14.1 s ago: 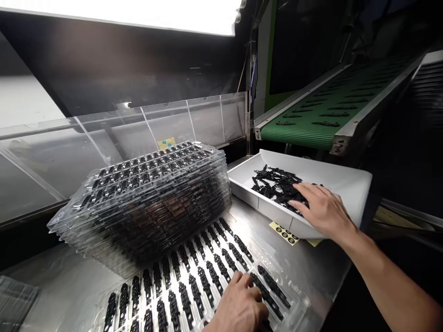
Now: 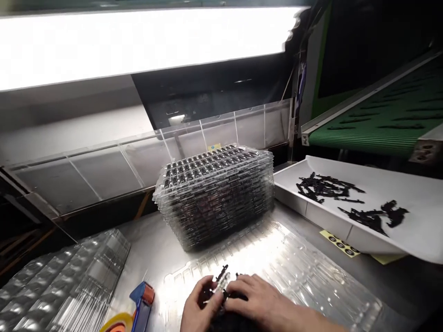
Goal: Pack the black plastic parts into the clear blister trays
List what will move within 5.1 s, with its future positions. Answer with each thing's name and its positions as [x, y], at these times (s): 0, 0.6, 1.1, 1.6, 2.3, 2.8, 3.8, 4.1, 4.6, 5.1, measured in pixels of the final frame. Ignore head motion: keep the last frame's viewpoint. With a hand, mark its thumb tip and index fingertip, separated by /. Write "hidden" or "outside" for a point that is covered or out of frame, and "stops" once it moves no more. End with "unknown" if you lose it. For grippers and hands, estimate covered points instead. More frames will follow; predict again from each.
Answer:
bunch of black plastic parts: [225, 302] [274, 279] [294, 274] [280, 267] stops
black plastic part: hidden hidden [187, 288] [184, 270] [188, 277] stops
black plastic part: hidden hidden hidden [209, 257] [194, 258] [195, 259] [194, 265] stops
black plastic part: hidden hidden hidden hidden hidden hidden [205, 254] [202, 263] stops
black plastic part: hidden hidden hidden hidden hidden hidden hidden hidden [204, 250] [214, 251]
left hand: [213, 287]/[211, 280] [215, 294]/[216, 287] [180, 297]/[182, 286] [179, 281]/[182, 279] [180, 277]/[184, 282] [195, 278]/[193, 269] [195, 280]/[194, 274] [191, 282]/[194, 272] [191, 276]/[196, 270] [223, 276]/[230, 274]
right hand: outside/[225, 307] [330, 271]/[301, 249] [323, 251]/[301, 243] [230, 260]/[215, 259] [210, 259]/[202, 263] [208, 255]/[199, 258] [209, 253]/[203, 252] [205, 257]/[196, 256] [223, 263]/[223, 267] [228, 241]/[221, 243]

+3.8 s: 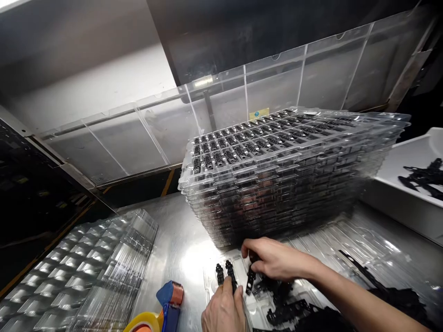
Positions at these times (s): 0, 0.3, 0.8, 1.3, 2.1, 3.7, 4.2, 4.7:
black plastic part: [251, 272] [244, 279] stops
black plastic part: hidden hidden [273, 303] [285, 300] [259, 295] [296, 300] stops
black plastic part: hidden hidden hidden [292, 259] [265, 272] [280, 278] stops
black plastic part: hidden hidden hidden hidden hidden [314, 287] [284, 262] [284, 262]
left hand: [230, 289]/[228, 276] [225, 289]/[228, 274] [226, 285]/[231, 275] [274, 300]/[284, 299] [244, 274]/[254, 274] [329, 323]/[319, 313] [309, 319]/[304, 299] unknown
right hand: [254, 266]/[243, 260] [245, 266]/[231, 260] [274, 283]/[273, 288] [292, 265]/[277, 261] [268, 272]/[261, 264] [322, 270]/[317, 265] [301, 269]/[287, 268] [304, 284]/[299, 289]

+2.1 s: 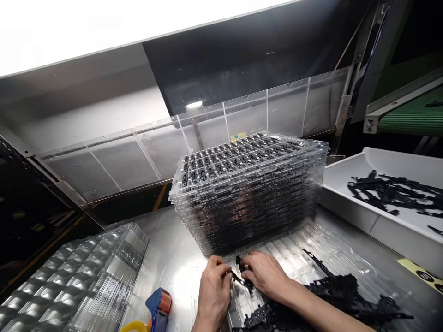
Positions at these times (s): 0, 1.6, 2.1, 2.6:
black plastic part: [227, 276] [247, 271] stops
black plastic part: hidden [279, 278] [260, 262] [260, 263]
left hand: [225, 275]/[235, 275] [289, 306]/[286, 302] [281, 313]/[279, 296] unknown
right hand: [247, 272]/[242, 267] [279, 259]/[279, 258] [272, 267]/[261, 266] [274, 279]/[271, 285]

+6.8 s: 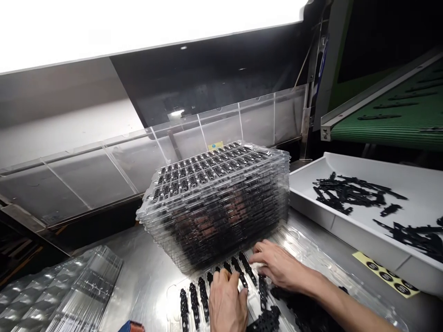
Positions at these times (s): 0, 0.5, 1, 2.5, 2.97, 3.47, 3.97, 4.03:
black plastic part: [263, 289] [276, 272] [258, 264] [266, 254] stops
black plastic part: hidden [268, 318] [253, 291] [264, 258] hidden hidden hidden hidden
black plastic part: hidden hidden hidden hidden [286, 258] [295, 240] [278, 240] [276, 240]
left hand: [242, 291]/[242, 280] [256, 330]/[260, 318] [252, 297]/[248, 298] [241, 261]/[242, 253] [267, 252]/[277, 253] [269, 254]/[275, 250] [268, 259]/[275, 256] [267, 258]/[275, 255]
right hand: [259, 270]/[252, 270] [273, 258]/[270, 264] [252, 254]/[252, 250] [254, 249]/[255, 242] [292, 265]/[296, 268] [295, 243]/[290, 243] unknown

